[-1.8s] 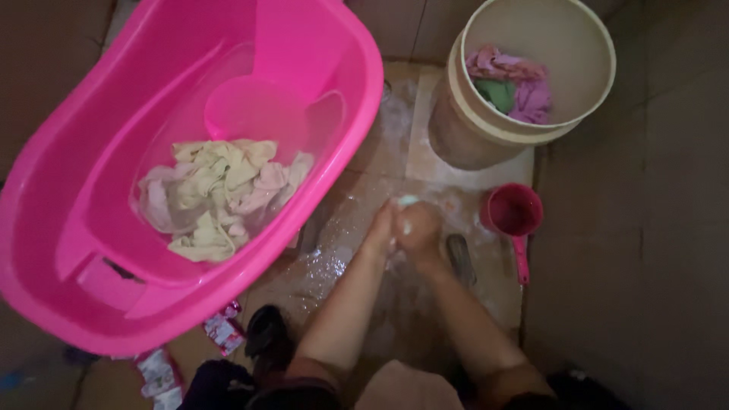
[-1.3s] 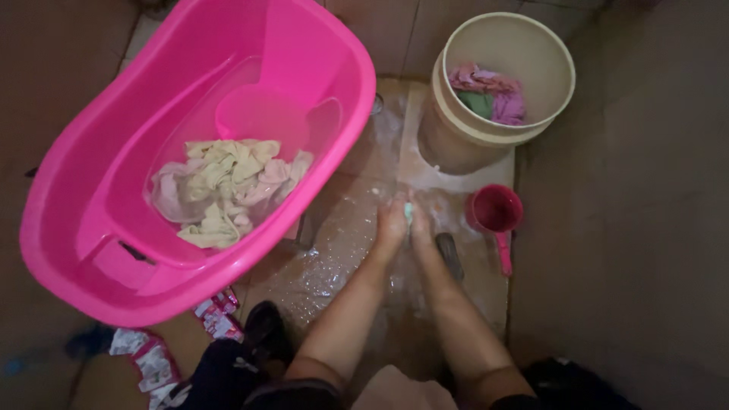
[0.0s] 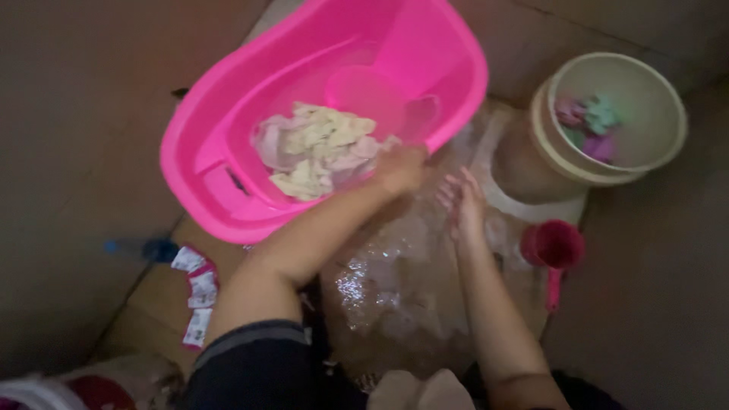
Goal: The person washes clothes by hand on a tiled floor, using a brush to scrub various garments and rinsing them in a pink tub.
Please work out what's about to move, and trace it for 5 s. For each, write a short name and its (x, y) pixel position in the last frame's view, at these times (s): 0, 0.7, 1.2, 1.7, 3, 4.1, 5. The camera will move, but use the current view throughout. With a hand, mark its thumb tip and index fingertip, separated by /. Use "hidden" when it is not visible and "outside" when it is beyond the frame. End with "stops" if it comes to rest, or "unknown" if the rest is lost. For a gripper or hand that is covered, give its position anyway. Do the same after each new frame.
pale yellow tank top: hidden (339, 138) (342, 146) (390, 111) (504, 201) (481, 215) (480, 214)
light pink garment: (355, 157) (344, 166) (334, 174) hidden (335, 195) stops
left hand: (431, 171)/(423, 156) (349, 186)/(343, 185) (322, 151)/(316, 159) (359, 146)/(335, 107) (473, 179)/(462, 155) (484, 170)/(483, 165) (411, 167)/(430, 165)
right hand: (465, 180)/(463, 169) (356, 157)/(348, 127) (347, 146)/(344, 146) (392, 83)/(387, 83) (615, 211)/(604, 209) (509, 221)/(521, 206) (581, 218)/(592, 215)

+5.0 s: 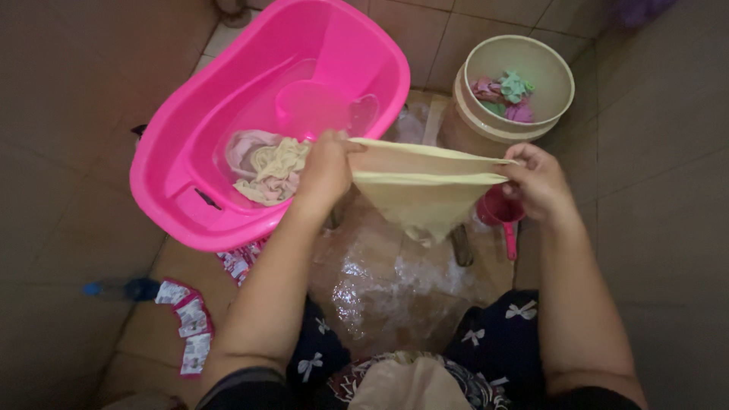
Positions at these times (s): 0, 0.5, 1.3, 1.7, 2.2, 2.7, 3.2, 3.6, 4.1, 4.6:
pale yellow tank top: (426, 188) (415, 179) (383, 240) stops
pale yellow tank top: (285, 158) (285, 158) (280, 155) (269, 159) (346, 105) (403, 126) (462, 192) (456, 188) (451, 182) (436, 171)
left hand: (345, 152)/(362, 147) (340, 156)/(349, 153) (306, 178)/(307, 171) (303, 167)/(293, 168) (343, 75)/(357, 79) (378, 105)/(360, 70) (454, 200)/(441, 181) (431, 147)/(445, 154) (449, 150)/(463, 134) (386, 130)/(391, 122)
right hand: (499, 166)/(507, 161) (472, 185)/(478, 179) (396, 234)/(391, 216) (381, 228)/(378, 213) (378, 193)/(382, 158) (455, 156)/(452, 149) (482, 166)/(469, 163) (466, 203)/(465, 170) (468, 171)/(436, 172) (487, 222)/(483, 184)

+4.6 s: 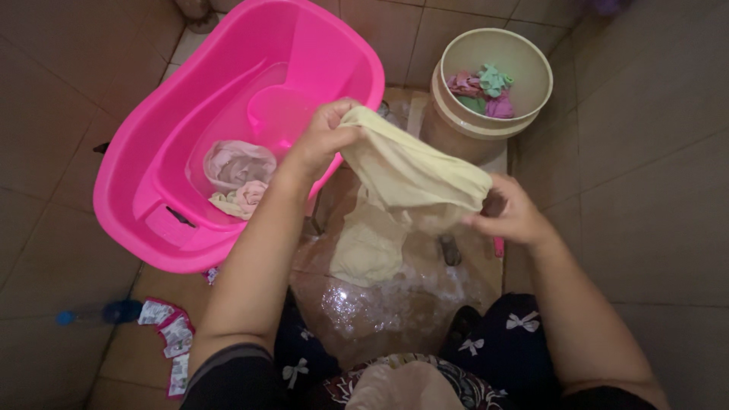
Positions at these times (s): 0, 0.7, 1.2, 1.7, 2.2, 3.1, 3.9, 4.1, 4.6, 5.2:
pale yellow tank top: (410, 171) (421, 193) (436, 190) (424, 182) (440, 191) (390, 234) (384, 214) (386, 209) stops
dark scrub brush: (450, 248) (450, 248) (450, 248) (450, 248) (450, 248) (450, 248) (450, 248) (450, 248) (452, 220) (456, 213)
left hand: (360, 132)/(364, 124) (362, 130)/(366, 131) (368, 151)/(356, 143) (366, 150)/(348, 142) (383, 156)/(380, 149) (358, 261)/(360, 246) (372, 212)/(353, 191) (382, 238)/(351, 220) (396, 239)/(362, 209) (395, 242)/(361, 210)
right hand: (466, 220)/(460, 183) (468, 210)/(478, 200) (501, 197)/(514, 204) (497, 211)/(506, 181) (499, 193)/(502, 186) (414, 292)/(408, 279) (389, 205)/(385, 184) (417, 204)/(423, 187) (443, 222)/(460, 206) (448, 223)/(457, 200)

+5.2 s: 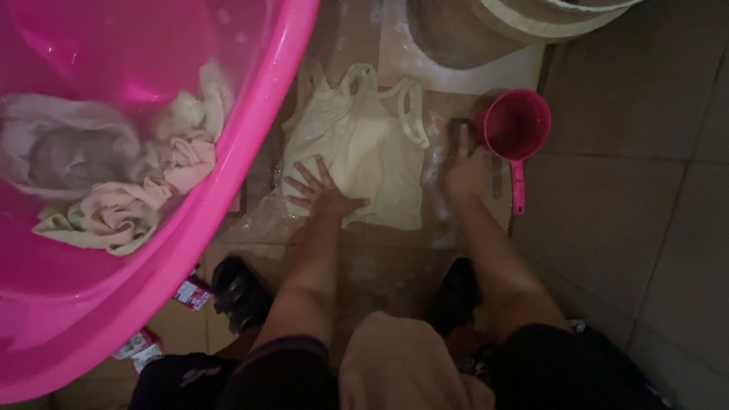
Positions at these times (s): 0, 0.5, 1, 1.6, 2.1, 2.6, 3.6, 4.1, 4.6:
pale yellow tank top: (360, 148) (351, 152) (344, 159) (364, 137) (352, 149) (351, 133) (350, 145) (359, 135) (357, 139)
dark scrub brush: (460, 139) (383, 163) (351, 141) (313, 168) (355, 90) (357, 153) (347, 74) (338, 169) (404, 173)
left hand: (370, 205)/(315, 155) (358, 211)/(294, 183) (353, 215)/(293, 186) (353, 210)/(295, 183) (353, 214)/(294, 184) (353, 210)/(296, 181) (354, 209)/(297, 182) (349, 204)/(299, 175) (347, 207)/(322, 182)
right hand: (448, 163)/(464, 126) (394, 174)/(402, 143) (346, 156)/(358, 149) (327, 133)/(327, 121) (351, 107)/(364, 115) (367, 165)/(364, 151) (349, 96)/(355, 67) (363, 176)/(365, 160) (403, 180)/(408, 160)

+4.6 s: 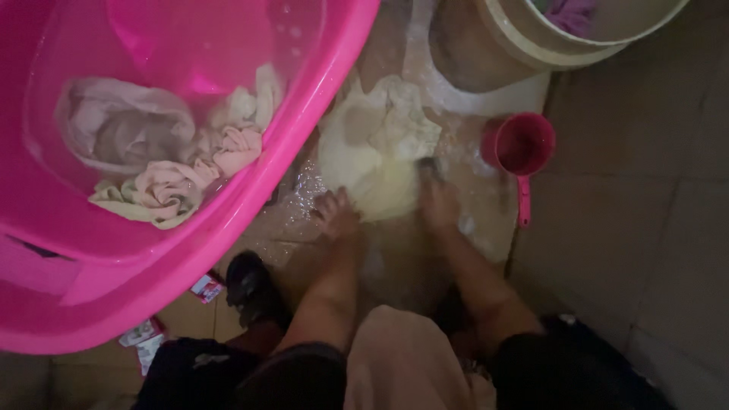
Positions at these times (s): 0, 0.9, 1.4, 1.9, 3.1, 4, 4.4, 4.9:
pale yellow tank top: hidden (366, 154) (379, 180) (387, 186) (395, 190) (404, 169) (516, 34) outside
pale yellow tank top: (376, 150) (366, 154) (379, 180) (387, 186) (395, 190) (404, 169) (516, 34) outside
dark scrub brush: (429, 174) (463, 237) stops
left hand: (361, 212)/(340, 187) (337, 167)/(347, 152) (361, 177)/(378, 177) (371, 184)/(384, 182) (413, 241)/(416, 211) (434, 231)/(400, 190) (486, 221)/(441, 126) (240, 180)/(227, 154)
right hand: (420, 187)/(424, 170) (406, 152)/(392, 148) (386, 192)/(397, 185) (403, 184)/(383, 184) (420, 191)/(404, 178) (402, 188)/(406, 189) (616, 105)/(597, 75) (388, 140)/(383, 110)

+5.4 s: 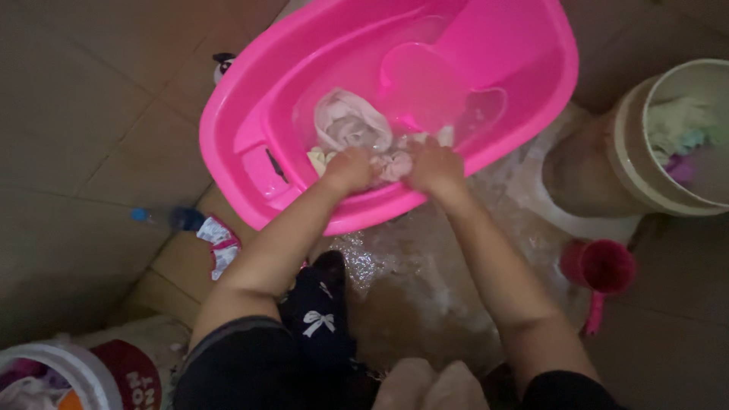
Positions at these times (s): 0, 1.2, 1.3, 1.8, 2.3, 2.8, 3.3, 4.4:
small cream garment: (433, 139) (489, 173) (507, 190) (567, 254) (581, 278) (584, 307) (545, 261) (570, 318)
light pink garment: (390, 166) (365, 139) stops
left hand: (377, 170)/(369, 162) (457, 197)/(460, 171) (483, 200)/(484, 190) (547, 216)/(544, 207) (558, 285)/(553, 235) (535, 281)/(537, 256) (494, 202)/(496, 193) (549, 311)/(567, 278)
right hand: (405, 171)/(409, 144) (506, 211)/(514, 138) (533, 235)/(549, 159) (635, 284)/(644, 279) (608, 279)/(620, 272) (658, 319)/(669, 302) (673, 310)/(693, 298) (604, 357)/(631, 321)

